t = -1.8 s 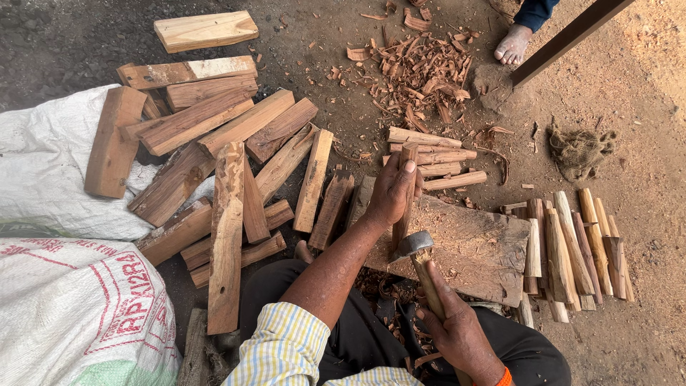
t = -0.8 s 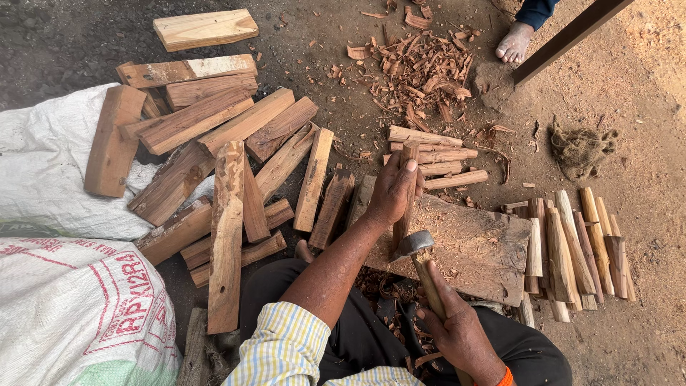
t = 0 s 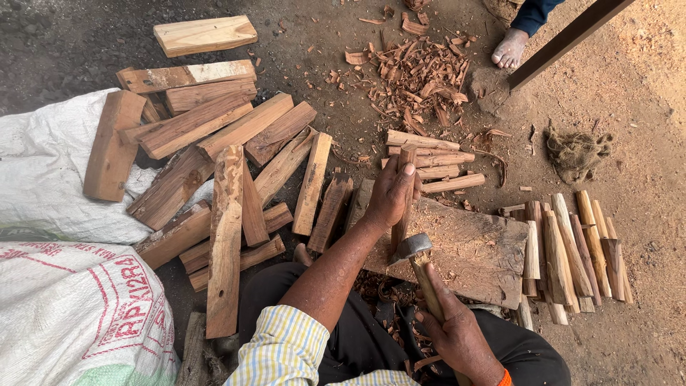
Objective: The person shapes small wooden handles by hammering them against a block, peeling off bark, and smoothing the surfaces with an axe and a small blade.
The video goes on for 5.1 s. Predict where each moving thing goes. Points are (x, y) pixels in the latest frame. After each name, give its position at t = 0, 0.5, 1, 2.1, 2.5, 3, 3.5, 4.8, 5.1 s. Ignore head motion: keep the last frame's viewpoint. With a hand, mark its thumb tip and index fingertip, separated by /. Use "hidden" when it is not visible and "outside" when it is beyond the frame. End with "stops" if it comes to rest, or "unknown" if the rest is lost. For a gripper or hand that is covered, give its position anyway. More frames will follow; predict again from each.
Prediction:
round reddish wooden handle: (403, 200) (400, 203) (392, 201) (393, 200) (397, 198) (376, 219) (382, 219) (389, 191) (389, 195)
left hand: (409, 166)/(420, 166) (424, 175)/(417, 172) (415, 175)/(409, 161) (416, 181)/(411, 174) (420, 185)/(416, 166) (404, 230)/(412, 207) (409, 233)/(412, 213) (417, 173)/(412, 170) (419, 172)/(415, 167)
right hand: (418, 318)/(427, 263) (417, 318)/(427, 264) (413, 311)/(426, 260) (416, 321)/(427, 266) (414, 321)/(427, 267) (453, 292)/(463, 242) (427, 285)/(459, 232) (421, 310)/(433, 263) (423, 312)/(434, 264)

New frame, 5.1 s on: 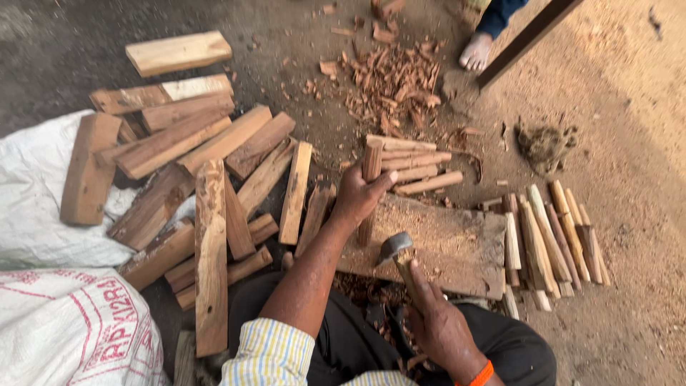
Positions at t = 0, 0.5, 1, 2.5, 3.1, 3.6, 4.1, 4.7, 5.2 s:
round reddish wooden handle: (369, 196) (368, 195) (370, 194) (370, 195) (367, 202) (363, 183) (358, 195) (356, 197) (346, 197)
wooden-handled axe (adze): (413, 285) (411, 286) (411, 285) (410, 288) (410, 291) (414, 284) (409, 287) (401, 275) (403, 281)
left hand: (396, 172)/(391, 168) (396, 176)/(389, 173) (397, 176)/(390, 175) (398, 179)/(390, 176) (396, 183)/(389, 180) (367, 165)/(380, 172) (377, 178)/(373, 179) (371, 176)/(371, 170) (365, 164)/(363, 158)
right hand: (410, 309)/(416, 261) (407, 310)/(415, 261) (406, 311)/(411, 259) (401, 316)/(410, 261) (402, 321)/(409, 267) (413, 326)/(415, 270) (410, 317)/(410, 262) (402, 300)/(397, 245) (406, 303)/(395, 249)

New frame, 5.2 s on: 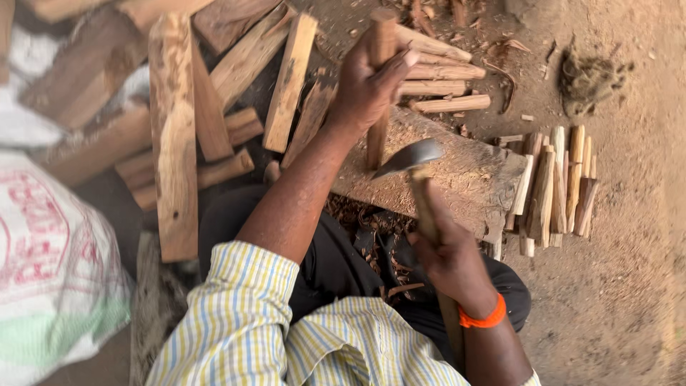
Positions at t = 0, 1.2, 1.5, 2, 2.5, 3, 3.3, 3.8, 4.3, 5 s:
round reddish wooden handle: (379, 91) (382, 90) (384, 89) (391, 97) (388, 106) (396, 97) (391, 107) (384, 90) stops
wooden-handled axe (adze): (427, 212) (454, 205) (422, 206) (425, 211) (417, 212) (431, 213) (428, 215) (426, 200) (429, 192) (506, 199)
left hand: (421, 49)/(417, 40) (420, 61)/(410, 65) (422, 59)/(414, 62) (424, 69)/(418, 68) (417, 76)/(417, 74) (419, 36)/(417, 46) (417, 53)/(420, 40) (421, 52)/(416, 54) (423, 46)/(417, 30) (420, 53)/(422, 30)
right hand: (416, 233)/(427, 174) (433, 229)/(454, 168) (420, 226)/(412, 189) (413, 233)/(422, 180) (421, 233)/(415, 219) (421, 238)/(431, 186) (416, 245)/(432, 183) (414, 231)/(434, 169) (417, 217)/(441, 154) (463, 229)/(507, 171)

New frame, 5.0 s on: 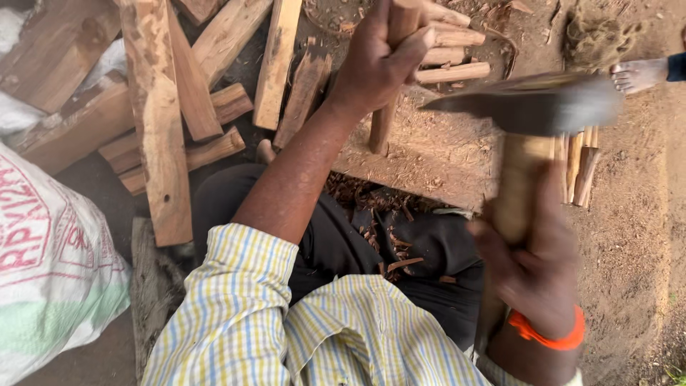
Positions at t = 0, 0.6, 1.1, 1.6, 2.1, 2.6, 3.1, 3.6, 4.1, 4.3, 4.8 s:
wooden-handled axe (adze): (519, 198) (486, 193) (480, 193) (478, 192) (456, 194) (454, 199) (511, 204) (492, 196) (515, 206) (431, 207) (459, 188)
left hand: (428, 33)/(430, 7) (429, 28)/outside (433, 29)/(423, 28) (423, 45)/(420, 42) (419, 41)/(407, 49) (419, 34)/(410, 47) (443, 42)/(424, 49) (437, 37)/(435, 28) (430, 30)/(420, 31) (427, 17)/(407, 24) (436, 22)/outside
right hand: (469, 228)/(523, 170) (450, 220)/(501, 167) (445, 221)/(472, 170) (461, 228)/(512, 166) (433, 224)/(449, 196) (438, 232)/(436, 203) (471, 230)/(521, 171) (457, 223)/(485, 183) (484, 232)/(540, 183) (428, 223)/(448, 167) (439, 213)/(471, 155)

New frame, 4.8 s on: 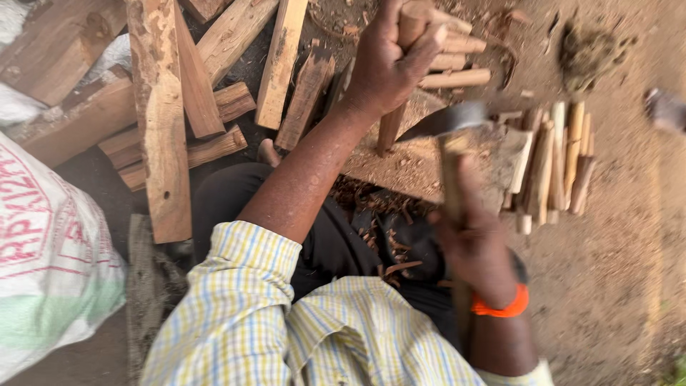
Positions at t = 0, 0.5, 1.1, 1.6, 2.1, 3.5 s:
round reddish wooden handle: (400, 80) (398, 74) (398, 76) (403, 82) (389, 80) (373, 85)
wooden-handled axe (adze): (454, 189) (445, 198) (495, 195) (486, 199) (509, 202) (423, 219)
left hand: (429, 31)/outside (435, 23)/outside (441, 22)/(429, 28) (438, 46)/(419, 44) (420, 23)/(420, 33) (396, 28)/(401, 11)
right hand: (435, 215)/(466, 157) (434, 224)/(455, 167) (465, 227)/(504, 172) (462, 234)/(498, 180) (478, 230)/(528, 178) (451, 261)/(475, 205)

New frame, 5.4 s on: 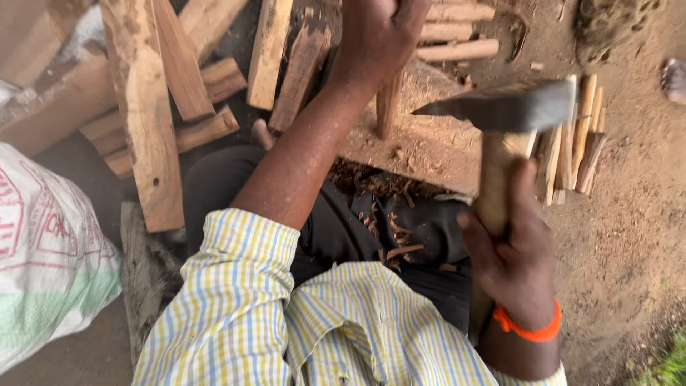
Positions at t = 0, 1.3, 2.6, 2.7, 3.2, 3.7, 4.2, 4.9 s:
round reddish wooden handle: (393, 62) (409, 51) (412, 57) (413, 52) (410, 51) (405, 54) (398, 58) (402, 66)
wooden-handled axe (adze): (496, 187) (466, 178) (438, 181) (458, 178) (463, 176) (486, 180) (474, 191) (471, 191)
left hand: outside/(407, 13) outside outside outside outside unknown
right hand: (462, 215)/(513, 163) (445, 214)/(478, 155) (432, 204)/(453, 152) (441, 207)/(469, 153) (443, 205)/(476, 154) (457, 209)/(500, 160) (453, 217)/(493, 170) (448, 218)/(493, 168)

